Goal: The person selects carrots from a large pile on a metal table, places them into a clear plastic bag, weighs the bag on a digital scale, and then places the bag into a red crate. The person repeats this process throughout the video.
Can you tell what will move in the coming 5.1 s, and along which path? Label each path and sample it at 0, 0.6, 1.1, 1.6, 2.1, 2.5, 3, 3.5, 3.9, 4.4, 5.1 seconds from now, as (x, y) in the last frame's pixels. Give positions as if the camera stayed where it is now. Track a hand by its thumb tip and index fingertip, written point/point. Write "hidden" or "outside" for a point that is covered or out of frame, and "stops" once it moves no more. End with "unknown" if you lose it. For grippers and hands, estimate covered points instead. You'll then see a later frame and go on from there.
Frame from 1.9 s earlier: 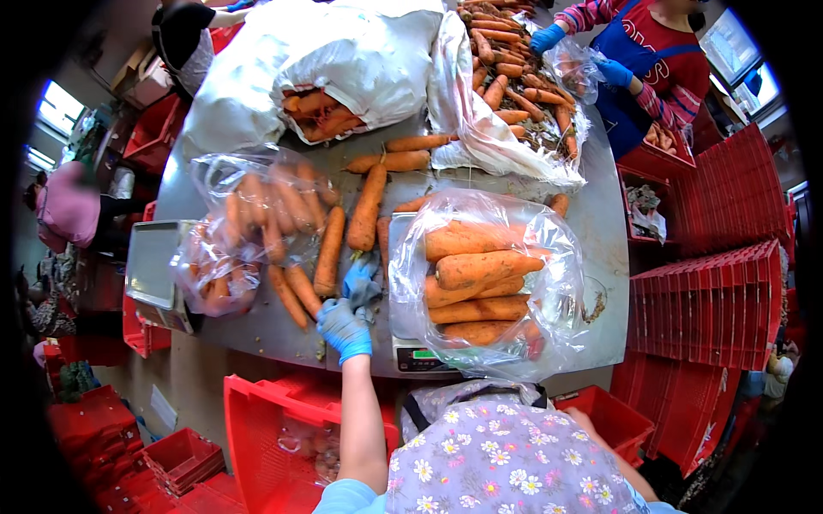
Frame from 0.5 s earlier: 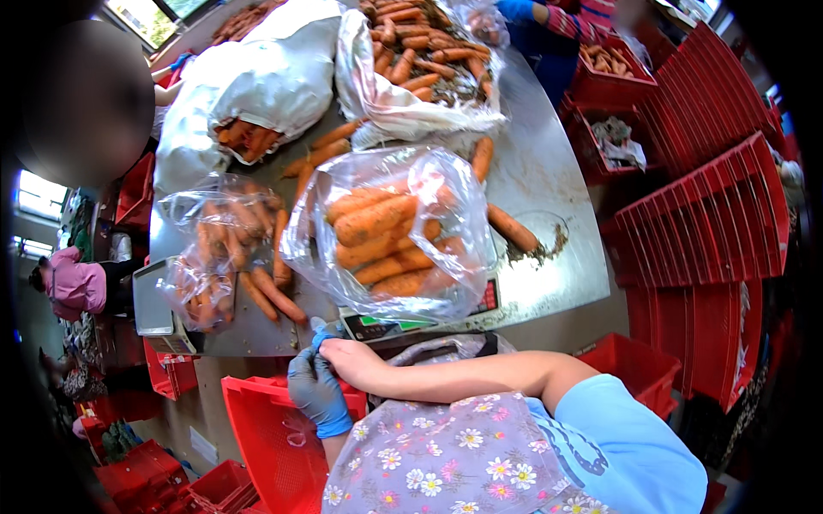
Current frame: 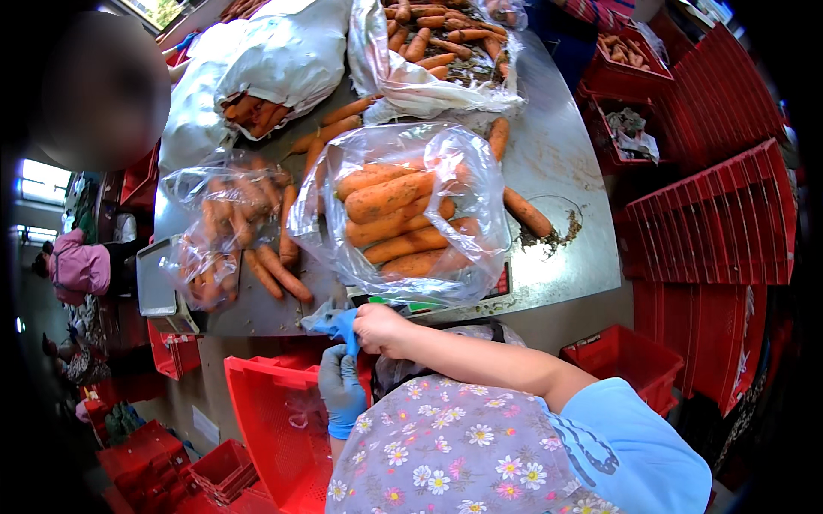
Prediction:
thick orange carrot: (289, 225) (289, 225) (289, 225) (289, 225) (289, 225) (289, 225) (289, 225) (289, 225) (289, 225) (298, 218) (319, 303)
left hand: (347, 357)/(348, 355) (320, 341)/(323, 350) (324, 331)/(325, 339) (392, 352)/(385, 354) (305, 325)/(297, 341) (299, 287)/(298, 278) (308, 287)/(289, 289) (363, 307)/(366, 310) (310, 283)/(321, 285) (300, 240)/(298, 242) (304, 338)/(336, 310)
right hand: (341, 326)/(342, 333) (258, 277)/(257, 271) (230, 304)/(219, 265) (285, 331)/(259, 286) (206, 259)/(200, 220) (329, 212)/(275, 225) (352, 203)/(297, 211) (302, 223)/(286, 220) (321, 248)/(315, 261) (444, 249)/(424, 268) (315, 251)/(303, 233)

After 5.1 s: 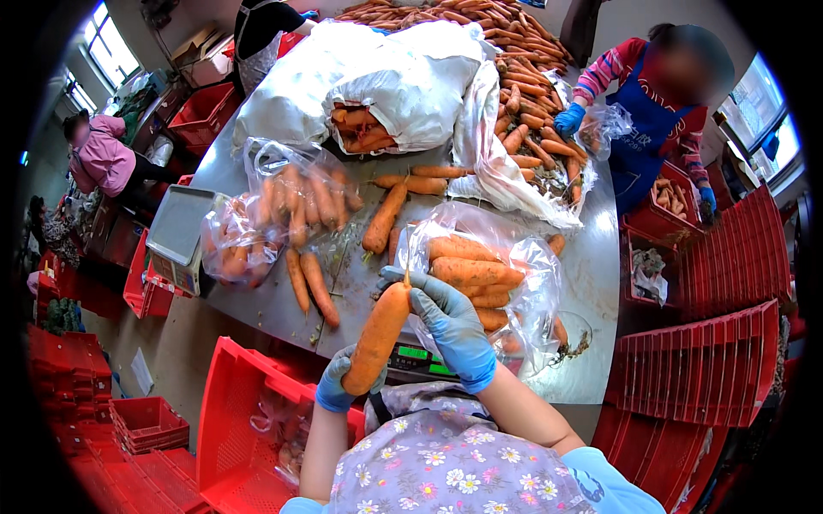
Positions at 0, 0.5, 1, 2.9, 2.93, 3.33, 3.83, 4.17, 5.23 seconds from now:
thick orange carrot: (378, 338) (424, 348) (447, 336) (479, 310) (479, 310) (479, 310) (479, 310) (479, 310) hidden
long orange carrot: (393, 244) (393, 244) (393, 244) (393, 244) (393, 244) (393, 244) (355, 231) (357, 226) (386, 299)
small dark knife: hidden hidden (314, 285) (320, 300) (321, 299) hidden hidden hidden (305, 307)
left hand: (341, 361)/(376, 347) (320, 311)/(317, 313) (311, 299)/(308, 300) (331, 305)/(326, 297) (331, 302)/(327, 295) (396, 266)/(384, 265) (346, 236)/(361, 230) (346, 237)/(361, 222) (373, 313)/(350, 263)
right hand: (410, 296)/(397, 273) (424, 338)/(424, 318) (507, 304)/(473, 294) (490, 364)/(485, 347) (490, 363)/(485, 346) (503, 336)/(496, 317) (502, 307)/(493, 286) (489, 304)/(480, 284) (442, 320)/(435, 298)

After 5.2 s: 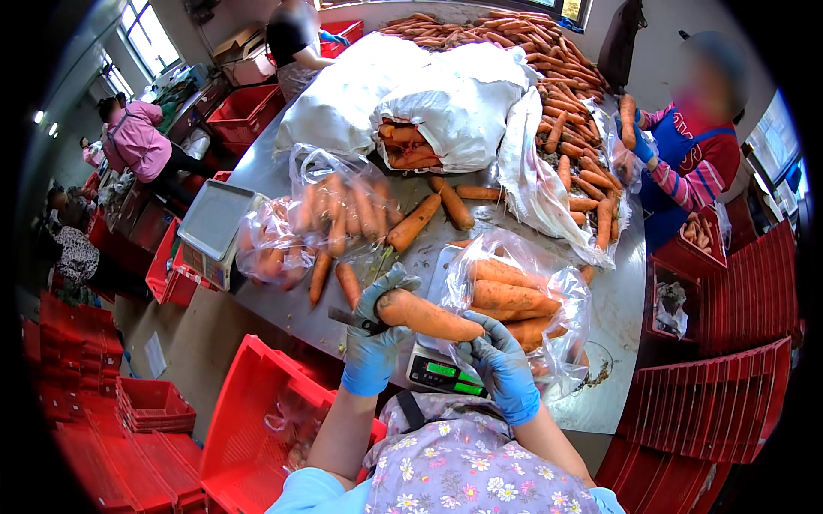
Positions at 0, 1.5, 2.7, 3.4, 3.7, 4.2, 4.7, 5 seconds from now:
long orange carrot: (428, 317) (540, 358) (532, 296) (570, 321) (578, 325) (536, 322) (515, 328) (515, 319)
small dark knife: (350, 319) (536, 365) (432, 288) (462, 320) (507, 313) (444, 303) (401, 296) (380, 292)
left hand: (416, 330)/(397, 279) (493, 365)/(523, 332) (453, 306)/(457, 309) (486, 316)/(486, 296) (498, 321)/(502, 306) (422, 289)/(427, 277) (407, 305)/(412, 296) (390, 304)/(396, 296)
right hand: (477, 341)/(471, 319) (511, 372)/(531, 345) (547, 298)/(535, 263) (563, 345)/(563, 297) (563, 350)/(580, 306) (531, 360)/(541, 307) (533, 330)/(528, 313) (569, 334)/(578, 315)

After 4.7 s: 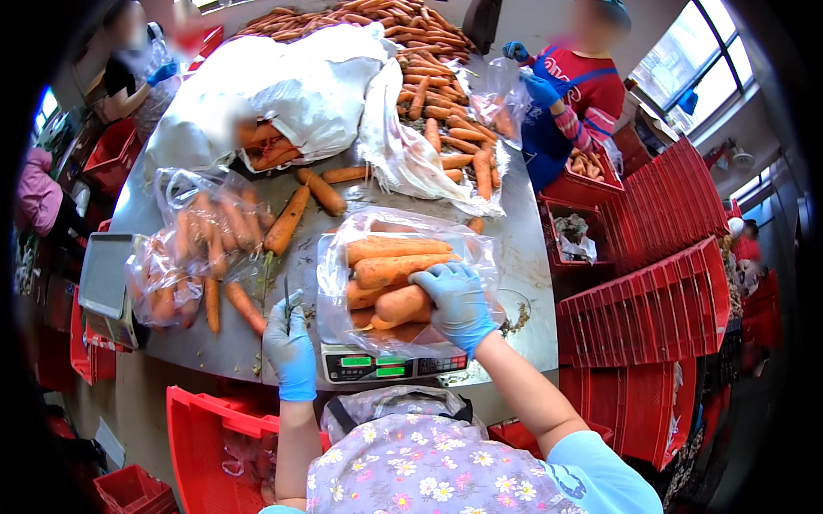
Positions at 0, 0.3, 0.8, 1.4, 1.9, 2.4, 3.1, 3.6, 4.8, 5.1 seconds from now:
clear plastic bag of large carrots: (401, 283) (401, 283) (401, 283) (408, 280) (452, 272) (457, 283) (431, 294) (404, 307) (415, 307) (408, 297)
small dark knife: (287, 301) (270, 302) (280, 306) stops
left hand: (295, 308)/(298, 297) (283, 312)/(286, 302) (251, 308)/(252, 299) (317, 279)/(318, 269) (312, 200)/(330, 184) (366, 245)/(372, 215) (433, 316)/(446, 285) (384, 287)/(388, 273) (442, 235)/(431, 239) (410, 245)/(402, 232)
right hand: (430, 296)/(419, 281) (468, 290)/(472, 269) (576, 310)/(567, 297) (495, 281)/(485, 276) (563, 223)/(532, 216) (502, 259)/(485, 247) (376, 300)/(363, 279) (388, 289)/(377, 286) (446, 269)/(450, 268) (422, 273)/(428, 267)

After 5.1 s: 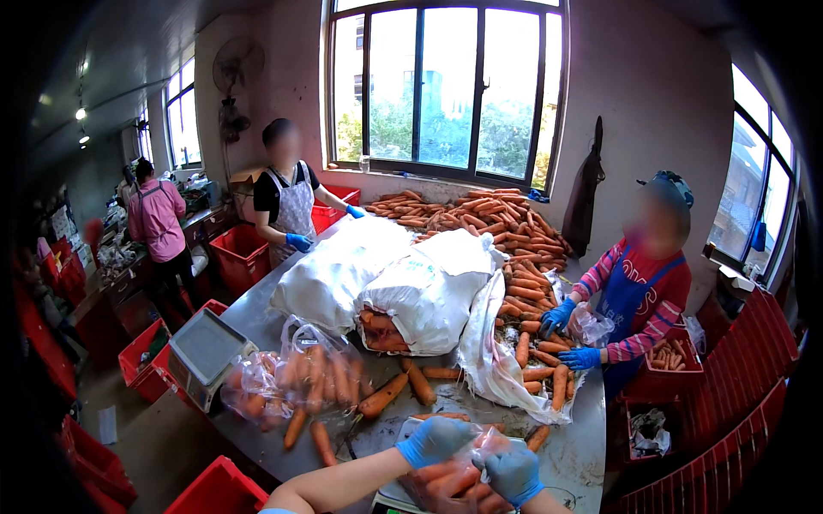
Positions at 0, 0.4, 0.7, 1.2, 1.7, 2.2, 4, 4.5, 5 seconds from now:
clear plastic bag of large carrots: (463, 478) (468, 470) (466, 475) (456, 482) (464, 487) (463, 474) outside outside outside
left hand: (478, 442)/(475, 431) (454, 414)/(454, 418) (478, 402)/(475, 413) (484, 475)/(490, 472) (444, 466)/(449, 461) (444, 465)/(457, 454) outside outside outside
right hand: (481, 464)/(487, 461) (482, 475)/(479, 469) (489, 475)/(486, 467) (457, 480)/(462, 455) (463, 466)/(452, 459) (453, 476)/(450, 472) outside outside outside

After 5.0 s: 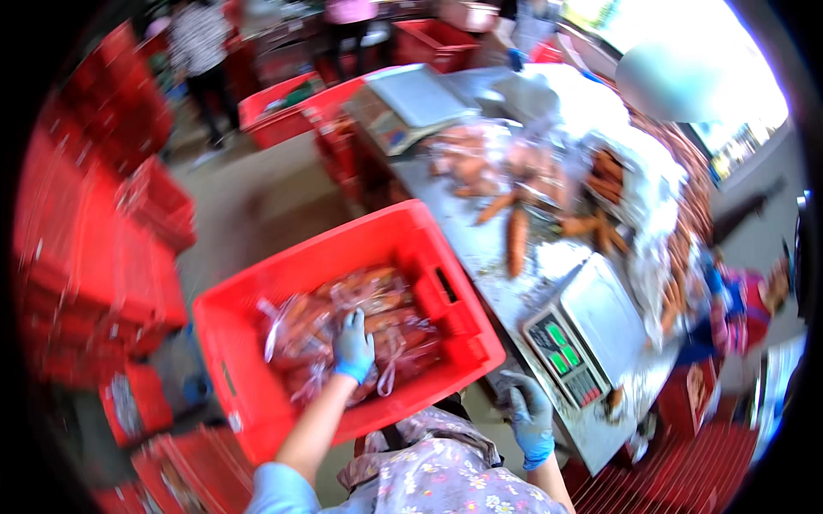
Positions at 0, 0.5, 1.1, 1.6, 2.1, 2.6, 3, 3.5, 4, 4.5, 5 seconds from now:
clear plastic bag of large carrots: (350, 315) (439, 317) stops
clear plastic bag partly filled with carrots: (534, 173) (534, 173) (534, 173) (532, 172) (531, 166) (531, 168) (550, 165) (615, 179) (687, 278) (663, 307) (648, 313)
left hand: (369, 335)/(361, 311) (512, 335)/(517, 306) (539, 257)/(540, 250) (545, 152)/(536, 151) (563, 174)/(547, 165) (563, 204)/(561, 204) (585, 190)/(577, 188) (582, 165)/(577, 151) (672, 207)/(675, 215) (655, 259)/(656, 258) (634, 261)/(638, 256)
right hand: (515, 391)/(508, 379) (539, 411)/(538, 399) (617, 381)/(614, 373) (633, 347)/(629, 340) (622, 208)/(619, 202) (551, 141)/(550, 135) (561, 149)/(557, 153) (662, 151)/(652, 151) (728, 290)/(722, 288) (701, 344)/(694, 334) (689, 344)/(685, 335)

